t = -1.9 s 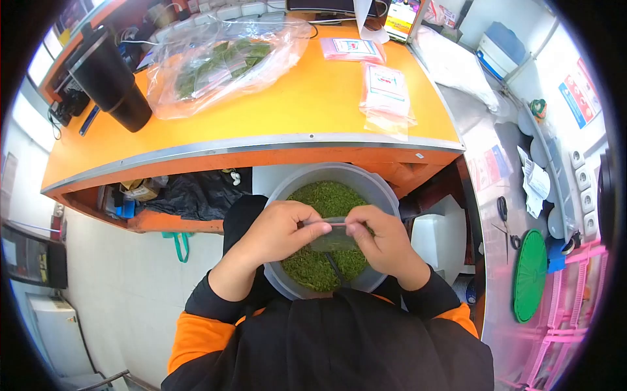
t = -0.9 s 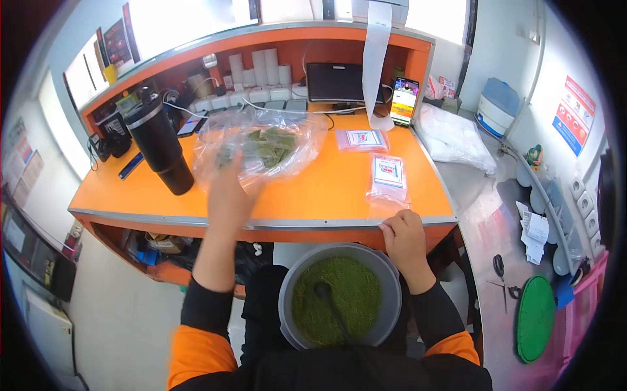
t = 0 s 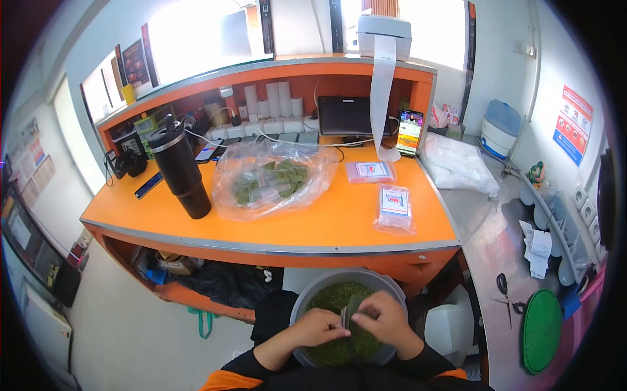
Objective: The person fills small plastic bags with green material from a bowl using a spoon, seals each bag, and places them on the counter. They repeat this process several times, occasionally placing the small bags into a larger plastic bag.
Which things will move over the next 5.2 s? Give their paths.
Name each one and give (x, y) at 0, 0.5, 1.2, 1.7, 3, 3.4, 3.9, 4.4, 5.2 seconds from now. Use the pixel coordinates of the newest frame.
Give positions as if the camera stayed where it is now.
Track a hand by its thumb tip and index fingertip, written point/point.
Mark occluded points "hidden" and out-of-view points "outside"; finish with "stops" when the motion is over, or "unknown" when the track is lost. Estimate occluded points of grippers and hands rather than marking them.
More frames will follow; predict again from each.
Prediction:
black spoon: (351, 345) hidden hidden (334, 321) (364, 317) (363, 305) (358, 316) (351, 328) (351, 328)
small clear zip bag: (350, 313) (349, 323) (324, 325) (279, 301) (328, 307) (336, 314) (344, 302) (353, 313) hidden
left hand: (345, 333)/(339, 330) (340, 325)/(332, 329) (331, 348)/(344, 323) (283, 319)/(292, 283) (340, 325)/(331, 288) (353, 327)/(342, 299) (352, 323)/(335, 282) (343, 317)/(342, 315) (258, 180)/(251, 172)
right hand: (359, 313)/(363, 306) (353, 333)/(353, 331) (347, 344)/(338, 334) (345, 343)/(348, 337) (394, 321)/(389, 318) (397, 312)/(395, 305) (360, 309)/(357, 304) (369, 309)/(368, 304) (389, 243)/(397, 225)

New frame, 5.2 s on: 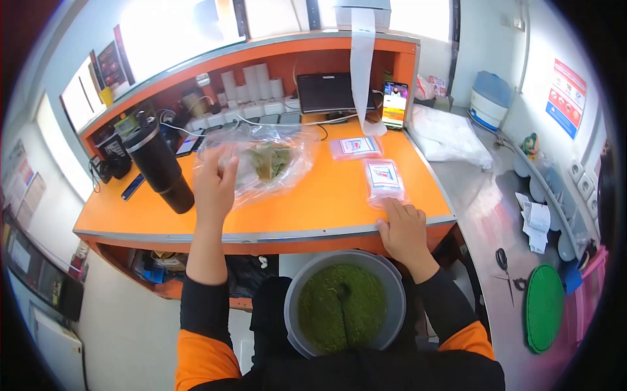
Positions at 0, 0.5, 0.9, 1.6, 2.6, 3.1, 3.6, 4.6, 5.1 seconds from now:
black spoon: (343, 310) (343, 310) (343, 310) (343, 310) (337, 302) (346, 305) (357, 313) (349, 326) (349, 326)
small clear zip bag: (389, 202) (384, 223) (356, 300) (336, 307) (270, 297) (290, 300) (313, 294) (336, 297) (339, 306)
left hand: (234, 167)/(227, 159) (334, 279)/(320, 264) (348, 309)/(352, 302) (330, 310)/(321, 311) (265, 327)/(288, 274) (297, 331)/(301, 278) (324, 318)/(321, 272) (345, 311)/(332, 282) (337, 308)/(335, 299)
right hand: (380, 222)/(386, 202) (380, 236)/(387, 230) (366, 285)/(375, 284) (347, 316)/(349, 314) (338, 337)/(345, 330) (369, 313)/(372, 313) (382, 312)/(389, 318) (352, 313)/(350, 300) (354, 302)/(353, 299)

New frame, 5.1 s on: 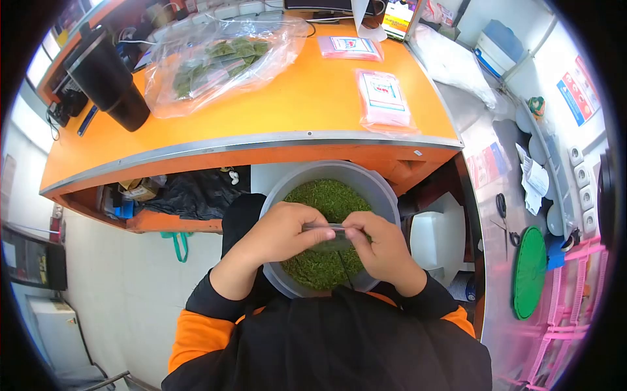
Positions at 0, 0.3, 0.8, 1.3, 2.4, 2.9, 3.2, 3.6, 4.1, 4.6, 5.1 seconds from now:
black spoon: (343, 262) (343, 262) (343, 262) (343, 262) hidden hidden hidden hidden hidden (325, 232) (320, 226)
small clear zip bag: (330, 236) (346, 233) (282, 104) hidden hidden hidden hidden hidden hidden hidden hidden
small clear zip bag: hidden hidden hidden (389, 116) (340, 239) (331, 234) (326, 227) (333, 227) (326, 258) (276, 226) (277, 222)
left hand: (326, 238)/(324, 225) (334, 236)/(330, 232) (223, 86)/(223, 86) (262, 131)/(244, 110) (343, 236)/(351, 215) (323, 254)/(316, 248) (332, 260)/(324, 258) (323, 229)/(314, 232) (341, 245)/(340, 221) (291, 266)/(295, 205) (301, 251)/(289, 196)
right hand: (349, 231)/(348, 226) (360, 226)/(360, 218) (391, 146)/(391, 129) (383, 138)/(388, 121) (347, 243)/(336, 228) (338, 251)/(345, 245) (338, 251)/(336, 254) (345, 232)/(352, 234) (340, 260)/(340, 247) (337, 265)/(341, 255) (343, 233)/(346, 230)

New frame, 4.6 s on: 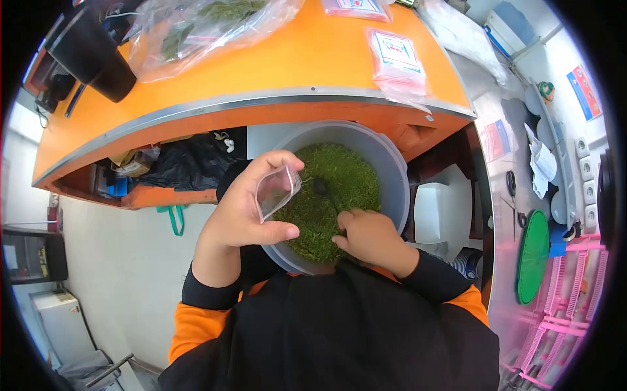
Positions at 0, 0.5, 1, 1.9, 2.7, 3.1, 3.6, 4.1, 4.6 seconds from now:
black spoon: (330, 199) (324, 193) (350, 210) (362, 229) stops
small clear zip bag: (275, 193) (277, 187) (291, 175) (325, 184) (354, 199) (342, 192) hidden hidden hidden
small clear zip bag: (406, 96) (406, 96) (406, 96) (406, 96) (406, 96) (406, 96) (402, 92) (341, 194) (326, 184)
left hand: (293, 239)/(297, 167) (304, 222)/(290, 156) (323, 210)/(299, 139) (341, 197)/(324, 156) (339, 202)/(334, 200) (343, 191)/(341, 184) (198, 6)/outside (331, 216)/(324, 208) (330, 218)/(310, 220)
right hand: (341, 236)/(346, 225) (347, 201)/(350, 197) (388, 213)/(386, 211) (366, 208)/(368, 188) (371, 195)/(366, 179) (396, 159)/(410, 128) (413, 108)/(423, 110) (354, 196)/(360, 181) (351, 217)/(346, 220)

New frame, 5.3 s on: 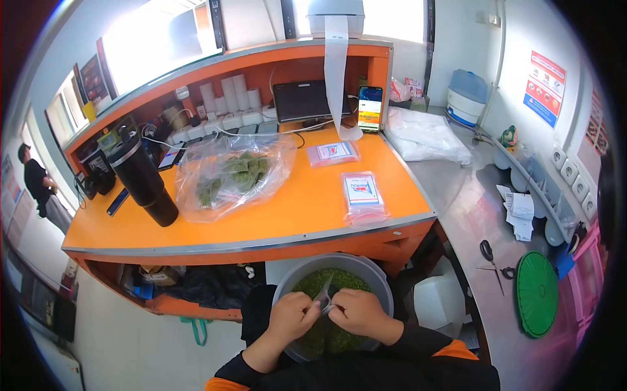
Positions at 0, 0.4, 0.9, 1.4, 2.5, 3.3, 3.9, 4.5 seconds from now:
black spoon: (326, 327) (326, 327) (326, 327) (315, 301) (344, 315) (348, 290) (324, 333) (324, 333)
small clear zip bag: (324, 296) (322, 324) (304, 313) (280, 311) (292, 301) (319, 300) (318, 298) (331, 301)
left hand: (317, 306)/(308, 311) (326, 311)/(329, 302) (311, 338)/(318, 306) (295, 333)/(290, 294) (313, 323)/(298, 277) (338, 314)/(327, 285) (330, 305)/(312, 268) (329, 306)/(326, 304)
right hand: (334, 312)/(336, 310) (337, 329)/(334, 323) (340, 314)/(337, 307) (318, 324)/(323, 320) (364, 314)/(368, 313) (371, 293)/(372, 287) (333, 304)/(332, 302) (342, 297)/(339, 289)

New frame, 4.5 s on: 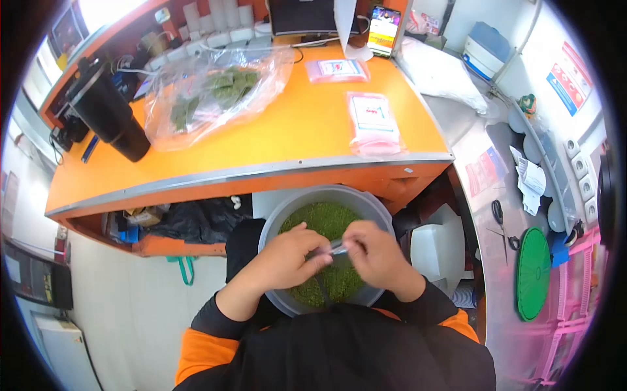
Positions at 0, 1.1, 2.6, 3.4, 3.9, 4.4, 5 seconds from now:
black spoon: (322, 285) (322, 285) (322, 285) (322, 285) (322, 285) (322, 285) (296, 263)
small clear zip bag: hidden (381, 152) (331, 267) (326, 252) (317, 274) (260, 260) (262, 249)
left hand: (329, 256)/(326, 253) (316, 217)/(305, 177) (334, 276)/(328, 272) (321, 259)/(313, 259) (324, 294)/(335, 257) (261, 307)/(282, 241) (274, 285)/(270, 220)
right hand: (346, 245)/(344, 235) (386, 168)/(383, 157) (335, 266)/(338, 261) (338, 266)/(338, 258) (331, 289)/(328, 282) (322, 276)/(328, 267) (318, 270)/(313, 268)

